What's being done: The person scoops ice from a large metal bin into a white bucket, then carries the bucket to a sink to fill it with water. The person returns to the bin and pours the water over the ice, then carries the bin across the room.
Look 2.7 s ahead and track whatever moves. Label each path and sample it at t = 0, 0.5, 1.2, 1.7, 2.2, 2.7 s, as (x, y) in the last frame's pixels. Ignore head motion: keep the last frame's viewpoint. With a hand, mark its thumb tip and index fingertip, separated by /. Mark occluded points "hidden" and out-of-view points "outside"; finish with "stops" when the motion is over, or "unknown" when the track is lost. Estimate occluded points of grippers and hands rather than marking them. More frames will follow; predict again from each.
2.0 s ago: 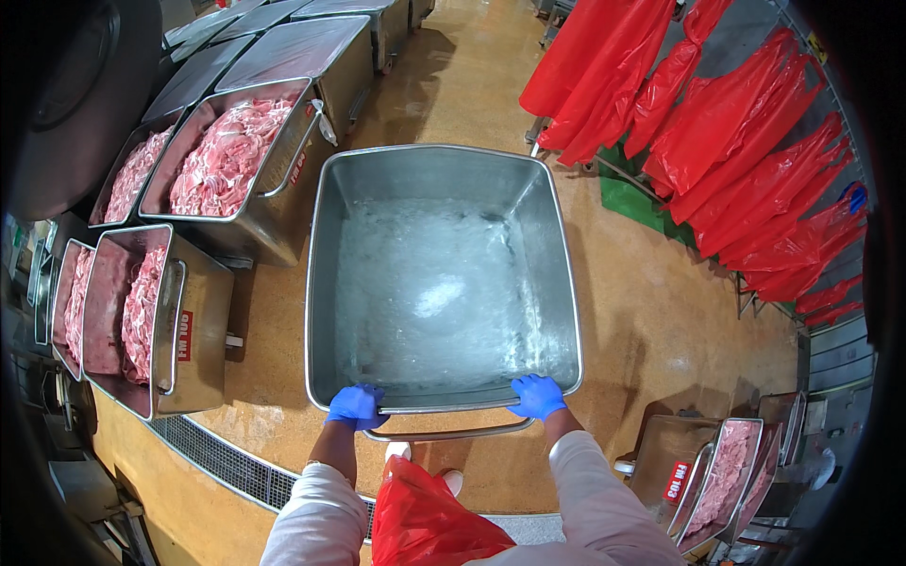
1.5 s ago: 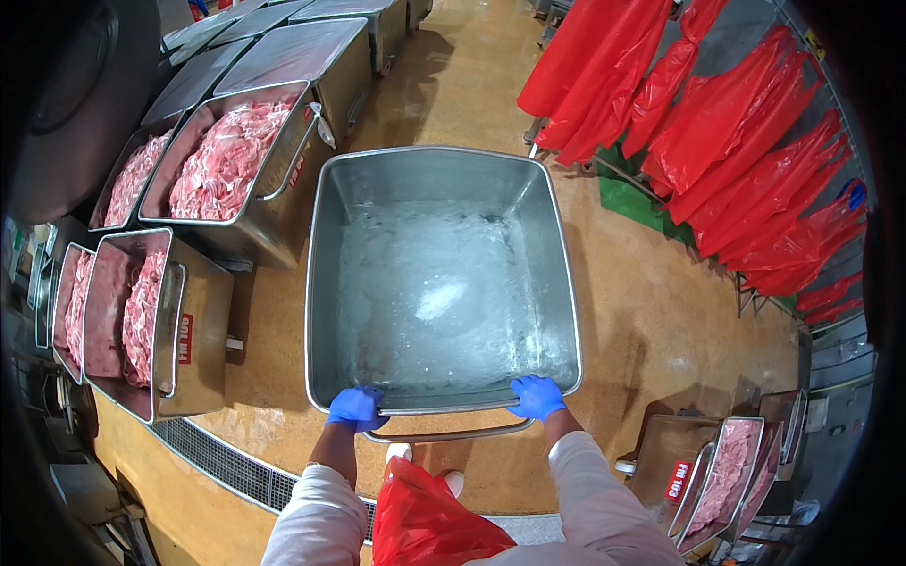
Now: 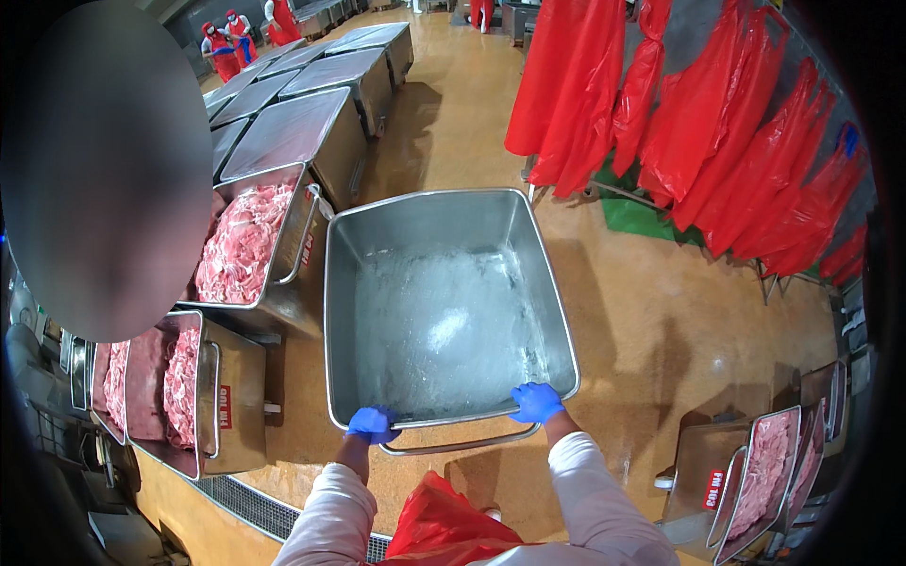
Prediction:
large empty steel wheeled bin: (447, 308) (430, 255) (425, 179) (438, 130) (443, 93) (456, 68)
left hand: (397, 431)/(390, 421) (388, 365)/(380, 354) (378, 256)/(373, 247) (375, 187)/(373, 181) (397, 130)/(395, 126) (414, 93)/(413, 93)
right hand: (508, 416)/(516, 397) (497, 353)/(506, 334) (473, 256)/(483, 244) (456, 184)/(465, 178) (463, 129)/(470, 124) (469, 94)/(476, 92)

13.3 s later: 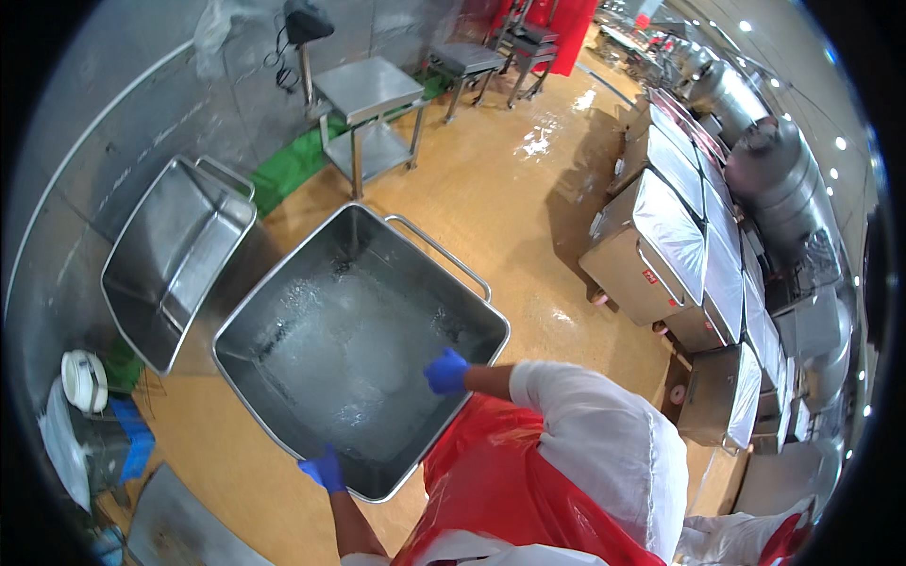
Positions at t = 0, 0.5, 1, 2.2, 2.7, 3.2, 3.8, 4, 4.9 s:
large empty steel wheeled bin: (360, 350) (433, 259) (493, 185) (576, 111) (598, 100) (607, 93) (615, 83) (614, 77) (608, 60)
left hand: (327, 445)/(298, 456) (432, 351)/(414, 347) (422, 235)/(433, 220) (537, 122)/(543, 120) (568, 110)/(571, 108) (590, 101)/(592, 101) (601, 90)/(602, 89) (605, 85)/(605, 84) (599, 64)/(598, 62)
right hand: (431, 386)/(434, 382) (415, 369)/(416, 366) (488, 268)/(488, 266) (569, 141)/(572, 147) (596, 124)/(599, 129) (613, 117)/(615, 119) (621, 102)/(622, 104) (623, 95)/(624, 97) (622, 79)/(622, 81)

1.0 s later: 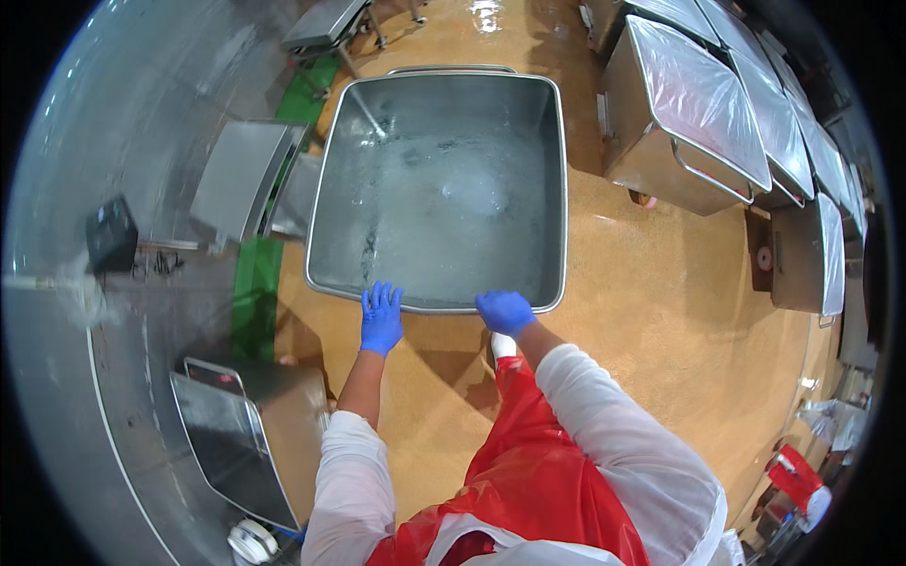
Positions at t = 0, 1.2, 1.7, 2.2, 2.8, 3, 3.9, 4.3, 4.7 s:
large empty steel wheeled bin: (440, 191) outside outside outside outside outside outside outside outside
left hand: (398, 315)/(398, 290) (454, 36)/(460, 26) outside outside outside outside outside outside outside
right hand: (489, 310)/(489, 306) (509, 34)/(518, 37) outside outside outside outside outside outside outside

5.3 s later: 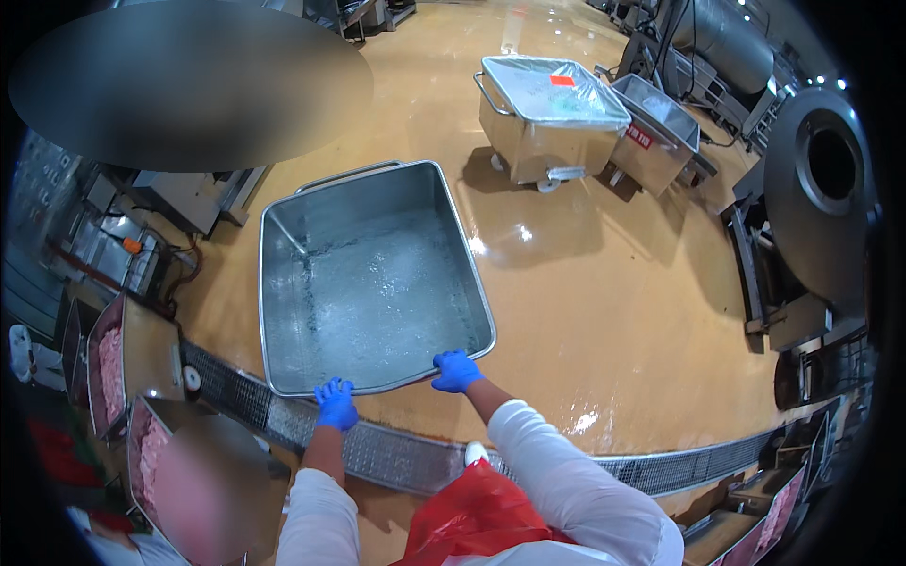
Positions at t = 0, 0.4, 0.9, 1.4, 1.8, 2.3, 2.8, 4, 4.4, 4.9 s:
large empty steel wheeled bin: (372, 279) (357, 180) (377, 105) (405, 63) (422, 43) (446, 22) (461, 10) outside outside outside
left hand: (351, 408)/(347, 385) (321, 279)/(326, 259) (326, 163)/(332, 153) (360, 97)/(367, 91) (387, 62)/(393, 58) (409, 38)/(412, 35) (435, 22)/(437, 20) (475, 3)/(477, 3) outside outside
right hand: (437, 375)/(445, 364) (416, 253)/(428, 247) (405, 155)/(412, 153) (427, 95)/(432, 94) (442, 60)/(446, 61) (455, 36)/(460, 38) (473, 23)/(476, 25) (504, 7)/(505, 9) (511, 2)/(513, 5) outside

